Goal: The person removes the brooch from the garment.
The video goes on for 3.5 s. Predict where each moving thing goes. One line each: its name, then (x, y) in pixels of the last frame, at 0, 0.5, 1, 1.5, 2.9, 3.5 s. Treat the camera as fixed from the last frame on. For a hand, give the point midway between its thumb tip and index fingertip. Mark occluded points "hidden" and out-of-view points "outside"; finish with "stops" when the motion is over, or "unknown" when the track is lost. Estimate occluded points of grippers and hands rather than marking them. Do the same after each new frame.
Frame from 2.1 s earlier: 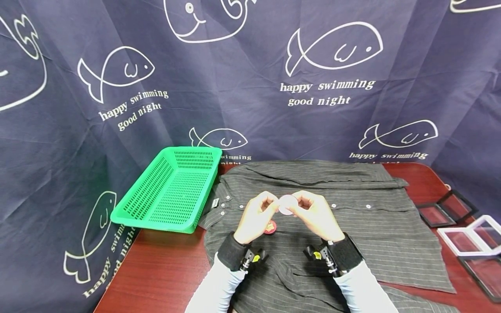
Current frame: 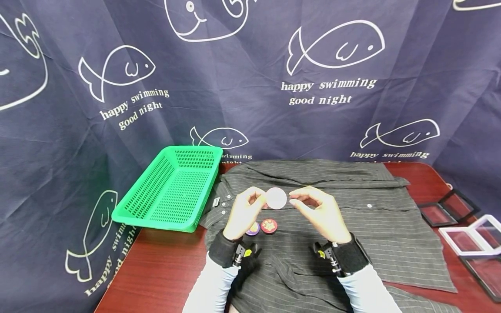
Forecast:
round red patterned brooch with white back: (276, 198) (276, 198) (276, 199) (276, 200) (346, 185) (394, 187)
left hand: (273, 199) (272, 200) (273, 201) (273, 201) (259, 204) (250, 214)
right hand: (296, 200) (291, 201) (290, 204) (291, 203) (361, 193) (408, 195)

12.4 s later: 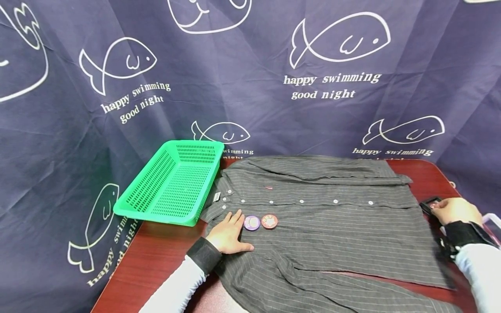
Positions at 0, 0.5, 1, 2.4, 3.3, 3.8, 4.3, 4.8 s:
right hand: (443, 208) (413, 193) (371, 181) (281, 205) (262, 222) stops

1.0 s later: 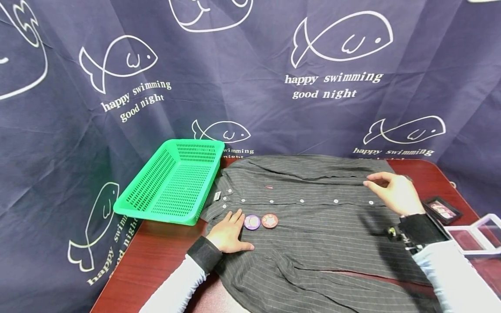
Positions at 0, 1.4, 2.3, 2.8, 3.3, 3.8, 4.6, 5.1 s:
right hand: (372, 181) (281, 205) (262, 221) stops

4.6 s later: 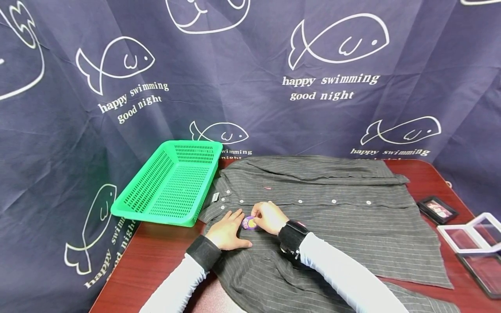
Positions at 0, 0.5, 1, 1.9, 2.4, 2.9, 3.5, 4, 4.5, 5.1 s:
round purple and yellow brooch: (249, 223) (248, 224) (248, 228) (247, 234) stops
right hand: (260, 220) (259, 223) (260, 230) (259, 240) (258, 241) (258, 238) (256, 234) stops

